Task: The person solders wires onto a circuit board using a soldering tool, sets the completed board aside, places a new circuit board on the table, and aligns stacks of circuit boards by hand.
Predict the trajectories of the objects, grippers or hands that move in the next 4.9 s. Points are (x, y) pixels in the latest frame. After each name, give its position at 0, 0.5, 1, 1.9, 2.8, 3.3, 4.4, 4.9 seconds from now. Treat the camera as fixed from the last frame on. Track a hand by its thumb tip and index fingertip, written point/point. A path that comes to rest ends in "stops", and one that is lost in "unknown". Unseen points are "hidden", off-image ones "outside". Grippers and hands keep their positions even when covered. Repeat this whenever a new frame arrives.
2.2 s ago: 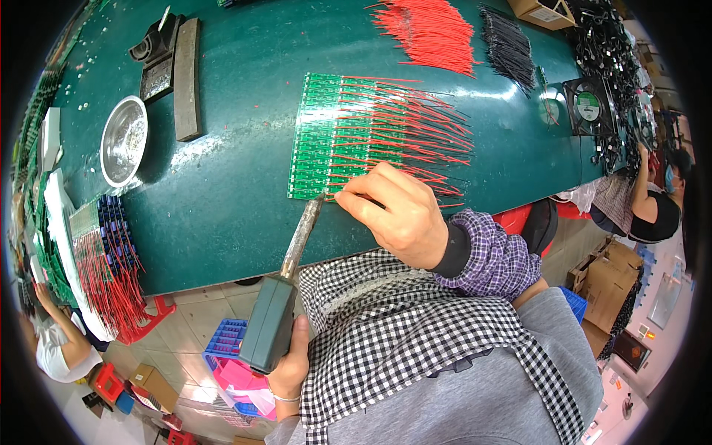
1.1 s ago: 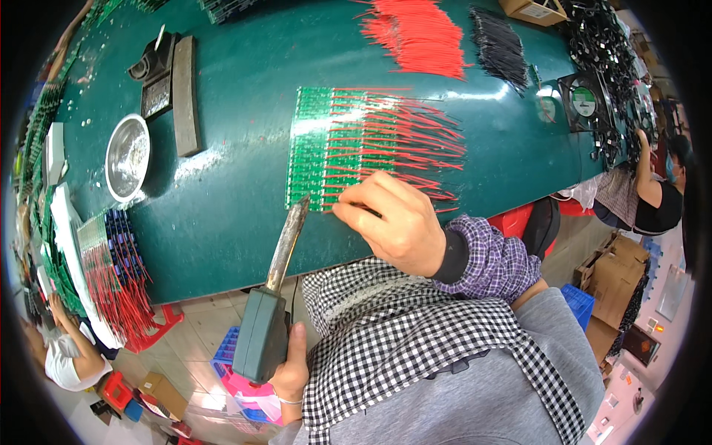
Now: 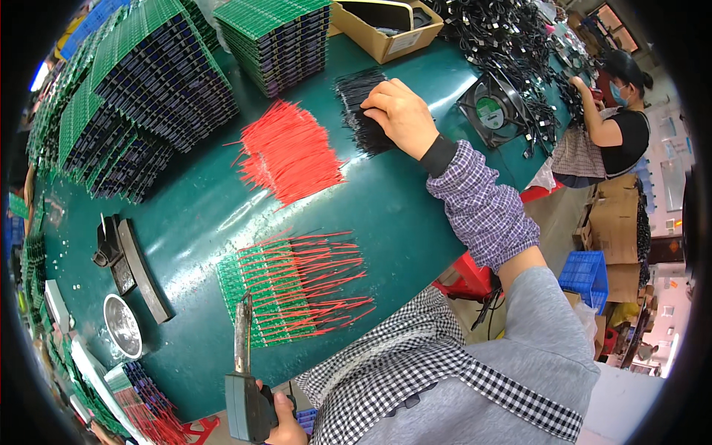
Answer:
dark green soldering gun: (245, 393) (242, 391) (241, 395) (230, 366) (240, 360) (236, 365) (241, 367) (243, 370)
small bunch of black wires: (363, 113) (363, 111) (356, 167) (262, 256) (261, 258) (261, 258) (266, 266) (267, 265)
left hand: (279, 390)/(246, 381) (276, 390)/(246, 380) (271, 398)/(241, 388) (257, 376)/(225, 364) (264, 369)/(238, 358) (262, 372)/(236, 361) (268, 376)/(239, 363) (268, 376)/(242, 366)
right hand: (370, 111)/(369, 106) (373, 111)/(368, 105) (373, 180)/(371, 177) (267, 268)/(249, 261) (267, 272)/(247, 261) (265, 272)/(247, 261) (270, 279)/(250, 268) (270, 279)/(251, 267)

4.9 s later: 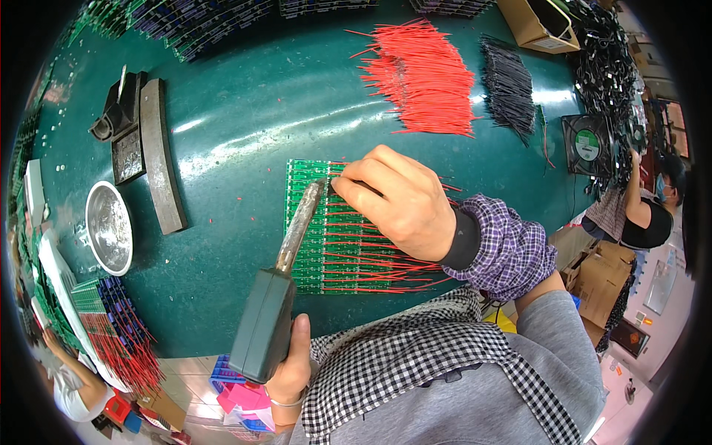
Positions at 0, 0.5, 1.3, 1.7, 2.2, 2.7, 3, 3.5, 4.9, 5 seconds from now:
right hand: (360, 204)/(345, 182) (360, 202)/(347, 181) (361, 203)/(347, 181) (361, 201)/(348, 181) (362, 210)/(346, 188) (364, 201)/(349, 182) (363, 199)/(349, 182) (375, 176)/(364, 162) (361, 187)/(348, 176) (363, 189)/(349, 178)

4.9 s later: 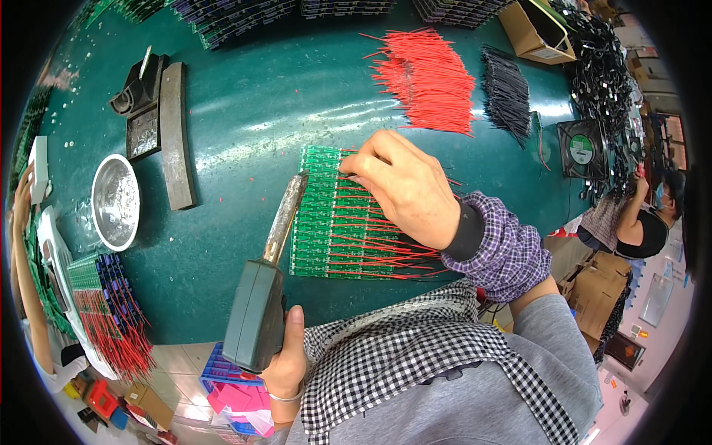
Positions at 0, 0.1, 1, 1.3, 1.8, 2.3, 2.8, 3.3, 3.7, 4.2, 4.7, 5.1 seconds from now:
dark green soldering gun: (258, 298) (259, 298) (276, 291) (276, 291) (267, 299) (262, 299) (267, 300) stops
small bunch of black wires: (375, 170) (376, 172) (377, 178) (377, 178) (377, 178) (381, 176) (376, 189) stops
left hand: (287, 311)/(262, 291) (289, 312)/(263, 292) (301, 308)/(278, 289) (302, 308)/(281, 290) (298, 314)/(271, 292) (294, 314)/(265, 292) (297, 315)/(266, 292) (301, 315)/(278, 297) (302, 315)/(281, 298) (302, 317)/(282, 301) (300, 316)/(273, 296) (298, 317)/(273, 297)
right hand: (364, 180)/(352, 167) (367, 182)/(354, 169) (363, 185)/(360, 180) unknown

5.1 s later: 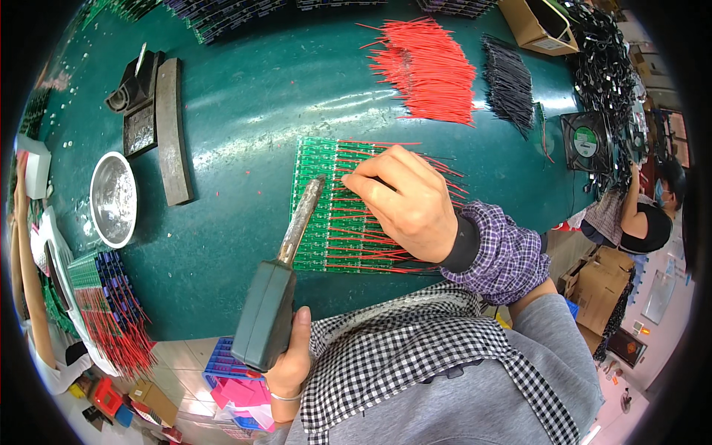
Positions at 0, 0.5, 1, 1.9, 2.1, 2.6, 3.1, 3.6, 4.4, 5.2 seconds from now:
dark green soldering gun: (268, 298) (264, 300) (268, 302) (270, 305) (266, 311) (270, 307) (274, 302) (263, 311) (269, 313) (272, 312)
small bunch of black wires: (377, 181) (373, 189) (371, 190) (369, 190) (370, 190) (370, 189) (370, 189) (369, 189) (373, 199) (373, 199)
left hand: (297, 313)/(270, 293) (296, 313)/(268, 292) (298, 317)/(271, 297) (299, 317)/(279, 302) (298, 321)/(278, 306) (300, 319)/(273, 299) (301, 316)/(280, 300) (298, 321)/(268, 300) (298, 323)/(271, 302) (299, 324)/(279, 309)

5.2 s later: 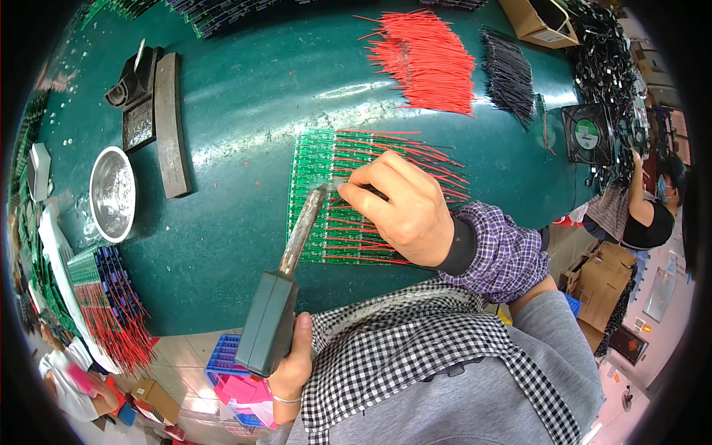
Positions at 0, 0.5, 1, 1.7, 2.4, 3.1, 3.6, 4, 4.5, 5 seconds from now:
dark green soldering gun: (270, 307) (268, 310) (267, 313) (271, 310) (264, 316) (271, 311) (269, 316) (200, 360) (232, 325) (264, 309)
left hand: (298, 319)/(278, 303) (298, 321)/(274, 303) (296, 325)/(269, 305) (299, 323)/(274, 304) (294, 325)/(270, 309) (299, 323)/(273, 303) (299, 327)/(274, 308) (234, 348)/(213, 338) (268, 331)/(226, 313) (296, 323)/(270, 305)

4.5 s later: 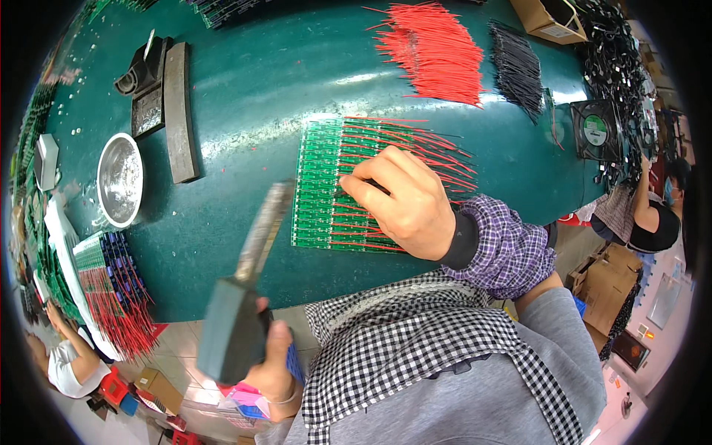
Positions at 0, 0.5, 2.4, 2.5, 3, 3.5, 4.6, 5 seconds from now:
dark green soldering gun: (234, 314) (266, 300) (250, 306) (252, 306) (273, 306) (276, 302) (236, 306) (229, 304)
small bunch of black wires: (374, 185) (374, 187) (376, 192) (375, 192) (380, 190) (382, 190) (364, 199) (371, 204)
left hand: (270, 322)/(227, 302) (299, 314)/(272, 295) (291, 312)/(256, 289) (291, 317)/(260, 296) (304, 317)/(281, 298) (306, 314)/(282, 296) (283, 310)/(254, 291) (284, 311)/(255, 296)
right hand: (366, 200)/(350, 179) (367, 203)/(352, 181) (369, 206)/(363, 185) (369, 207)/(362, 188) (371, 204)/(359, 184) (374, 204)/(362, 184) (360, 217)/(356, 192) (367, 224)/(363, 194)

